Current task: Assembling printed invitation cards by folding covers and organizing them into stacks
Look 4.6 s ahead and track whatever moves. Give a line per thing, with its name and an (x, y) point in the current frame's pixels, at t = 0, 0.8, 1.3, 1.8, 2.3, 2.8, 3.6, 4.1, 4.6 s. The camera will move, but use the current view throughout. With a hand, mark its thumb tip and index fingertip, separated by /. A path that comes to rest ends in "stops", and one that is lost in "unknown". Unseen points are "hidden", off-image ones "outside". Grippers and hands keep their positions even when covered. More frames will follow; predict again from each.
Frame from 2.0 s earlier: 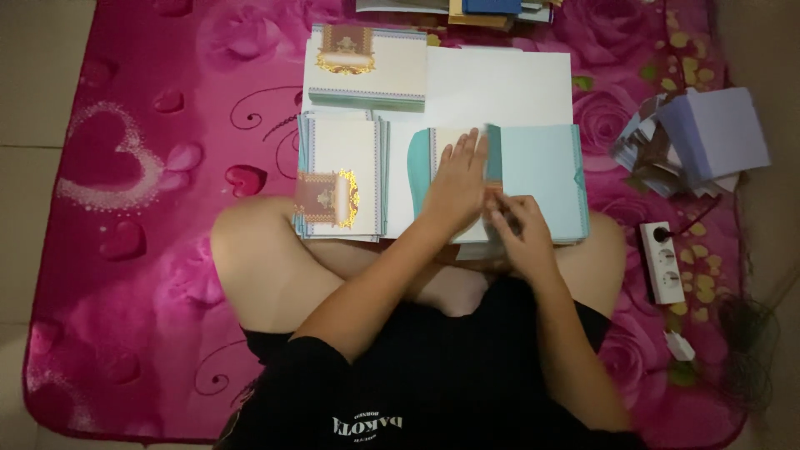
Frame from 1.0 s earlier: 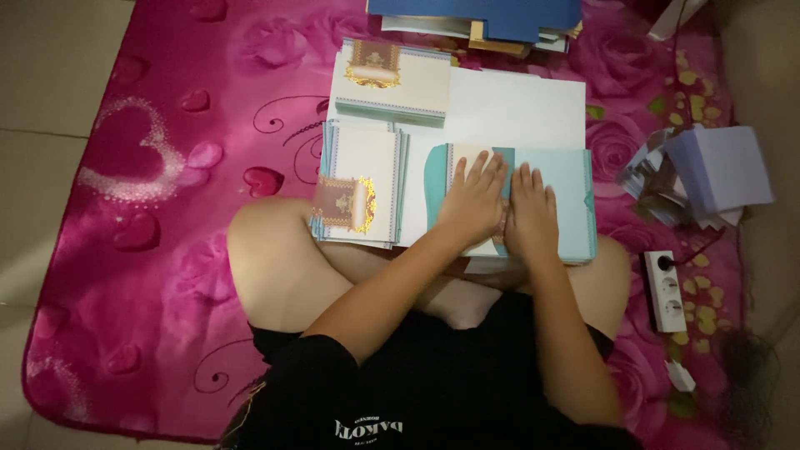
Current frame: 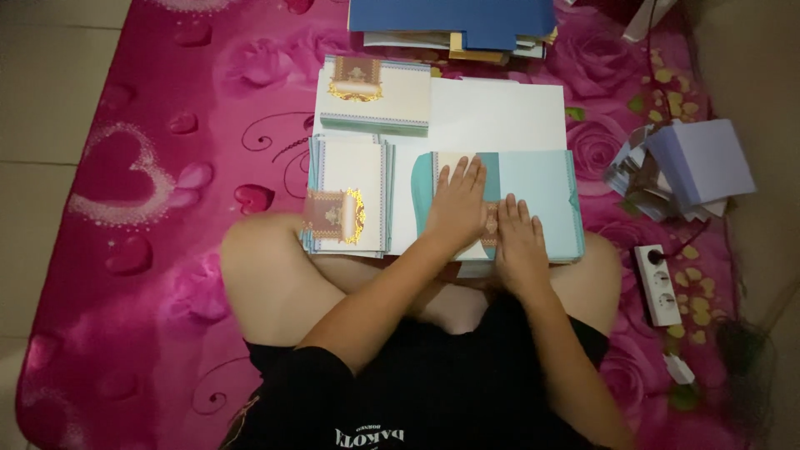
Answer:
left hand: (480, 202)/(484, 168) (480, 203)/(483, 168) (481, 203)/(482, 168) (481, 201)/(483, 166) (488, 188)/(491, 155) (482, 206)/(487, 176) stops
right hand: (503, 239)/(501, 203) (501, 231)/(502, 199) (501, 222)/(500, 187) (502, 182)/(500, 150) (502, 250)/(501, 215) (500, 240)/(496, 205) (500, 239)/(491, 205) (501, 192)/(497, 158) (500, 217)/(499, 182)

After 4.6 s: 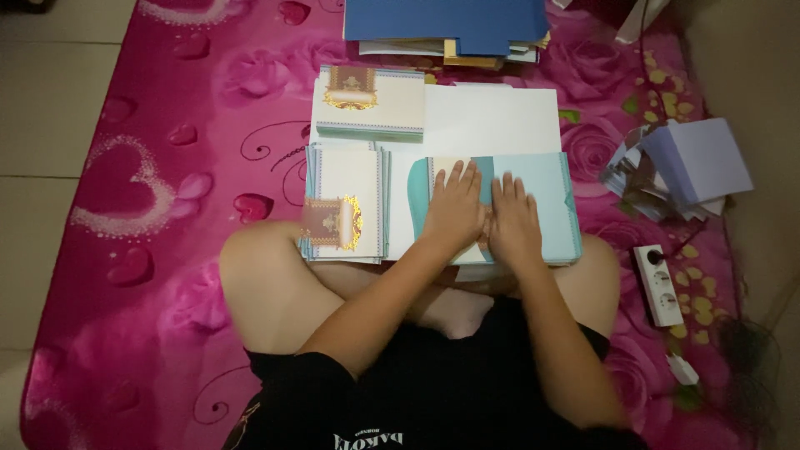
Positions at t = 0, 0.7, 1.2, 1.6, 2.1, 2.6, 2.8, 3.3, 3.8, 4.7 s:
cream and teal invitation card: (452, 209) (449, 205) (454, 209) (455, 209) (455, 210) (455, 211) (458, 209) (468, 206) (473, 205) (462, 207)
left hand: (478, 204)/(479, 171) (485, 200)/(488, 170) (479, 213)/(478, 180) (478, 214)/(477, 179) (478, 215)/(476, 180) (473, 214)/(477, 180) (466, 209)/(475, 180) (481, 208)/(498, 188) (490, 217)/(498, 210) (480, 213)/(486, 184)
right hand: (498, 216)/(496, 181) (497, 223)/(492, 184) (502, 239)/(499, 204) (499, 187)/(492, 154) (503, 245)/(499, 210) (503, 239)/(498, 196) (488, 250)/(505, 226) (516, 244)/(517, 203) (520, 234)/(528, 204) (501, 227)/(494, 191)

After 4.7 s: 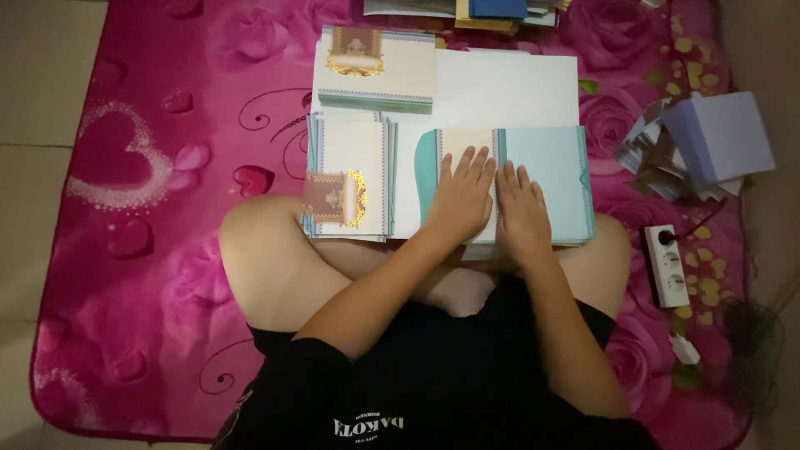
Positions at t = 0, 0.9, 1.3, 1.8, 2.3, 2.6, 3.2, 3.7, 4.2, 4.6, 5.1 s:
right hand: (504, 205)/(499, 168) (506, 229)/(500, 192) (500, 166)/(498, 132) (506, 225)/(499, 187) (501, 202)/(497, 167) (503, 212)/(495, 179) (502, 231)/(496, 195) (501, 169)/(502, 134) (502, 184)/(503, 147) (503, 209)/(496, 176) (500, 160)/(494, 126)

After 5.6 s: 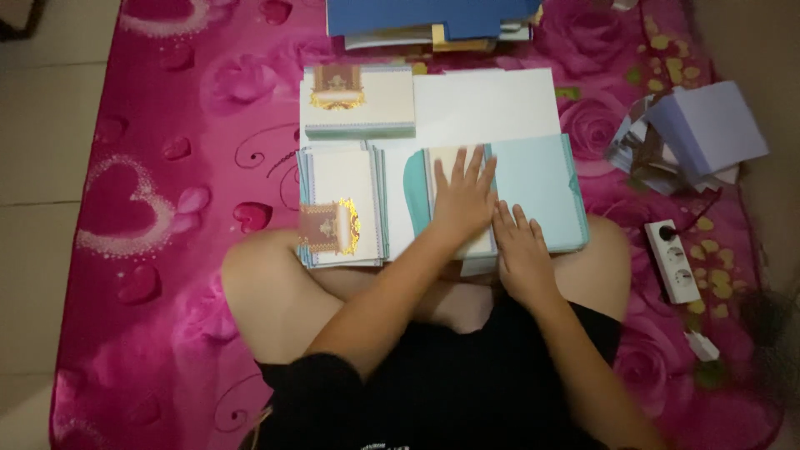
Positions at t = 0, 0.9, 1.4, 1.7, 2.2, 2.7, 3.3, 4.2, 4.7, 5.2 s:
cream and teal invitation card: (452, 201) (454, 201) (431, 187) (348, 207) (350, 205) (344, 186) stops
cream and teal invitation card: (535, 190) (535, 190) (535, 190) (535, 190) (535, 190) (476, 211) (472, 226) (493, 245) (493, 246) (489, 238)
loose stack of folded cards: (342, 204) (342, 204) (342, 204) (342, 204) (351, 207) (345, 191) stops
stack of unfolded teal covers: (546, 198) (546, 198) (546, 198) (546, 198) (490, 201) (483, 196) (473, 201) (484, 213) stops
left hand: (492, 191)/(493, 159) (501, 248)/(496, 199) (417, 235)/(421, 218) (333, 239)/(305, 204) (334, 194)/(306, 191) (326, 175)/(305, 174) (319, 174)/(297, 172) (336, 202)/(326, 211) (444, 258)/(431, 266) (423, 303)/(408, 302)
right hand: (506, 247)/(494, 209) (522, 174)/(520, 150) (519, 173)/(518, 152) (517, 171)/(516, 149) (551, 177)/(569, 178) (535, 168)/(550, 172) (521, 158)/(543, 155) (519, 164)/(552, 164) stops

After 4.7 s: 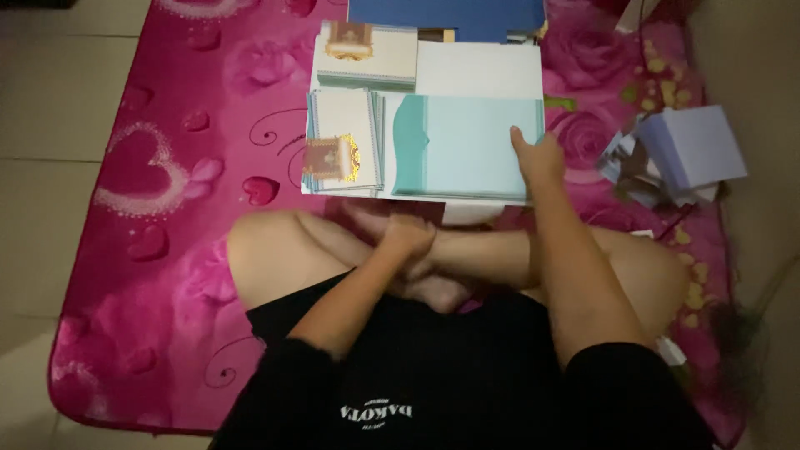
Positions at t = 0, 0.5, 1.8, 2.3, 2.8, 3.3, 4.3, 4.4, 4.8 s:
cream and teal invitation card: (342, 140) (342, 140) (342, 143) (337, 140) (328, 149) (329, 148) (330, 156) stops
cream and teal invitation card: (468, 146) (463, 139) (459, 83) (464, 91) (457, 81) (449, 85) (453, 123) (454, 121) (453, 103)
white board: (424, 119) (426, 116) (423, 111) (424, 119) (417, 125) (417, 128) (418, 140) stops
loose stack of folded cards: (345, 143) (344, 140) (346, 141) (342, 140) (334, 151) (335, 151) (335, 160) stops
neat stack of folded cards: (366, 56) (368, 50) (364, 48) (368, 52) (361, 63) (360, 67) (362, 79) stops
stack of unfolded teal covers: (468, 149) (467, 145) (464, 130) (464, 142) (458, 144) (454, 148) (458, 171) stops
left hand: (433, 224)/(420, 233) (408, 263)/(394, 262) (316, 137)/(310, 139) (312, 136)/(314, 146) (305, 148)/(308, 159) (308, 148)/(309, 154) (308, 151)/(313, 165) (308, 152)/(313, 165) (310, 157)/(313, 165)
right hand: (510, 131)/(541, 138) (514, 130)/(544, 136) (509, 121)/(537, 125) (511, 140)/(533, 151) (502, 141)/(519, 142) (498, 141)/(511, 148) (521, 182)/(515, 185) (519, 184)/(512, 188) (513, 172)/(519, 164)

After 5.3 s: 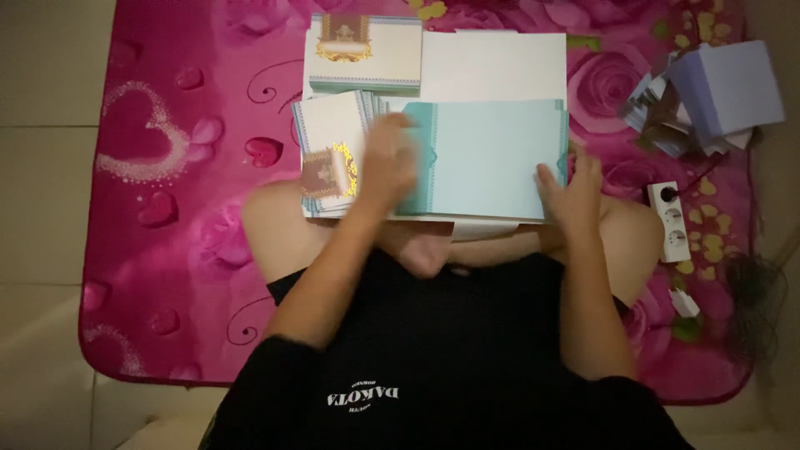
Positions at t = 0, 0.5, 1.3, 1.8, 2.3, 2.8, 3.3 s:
cream and teal invitation card: (482, 159) (479, 163) (476, 159) (449, 163) stops
stack of unfolded teal covers: (482, 161) (540, 165) stops
left hand: (406, 139)/(417, 128) (502, 126)/(498, 111) (487, 176)/(498, 150) (474, 161)/(481, 133) (485, 169)/(486, 135) (482, 172)/(484, 135) (480, 168)/(477, 132)
right hand: (536, 169)/(570, 145) (522, 222)/(551, 161) (526, 189)/(547, 155) (497, 205)/(492, 168) (499, 182)/(498, 147) (498, 145)/(498, 112) (487, 191)/(490, 155)

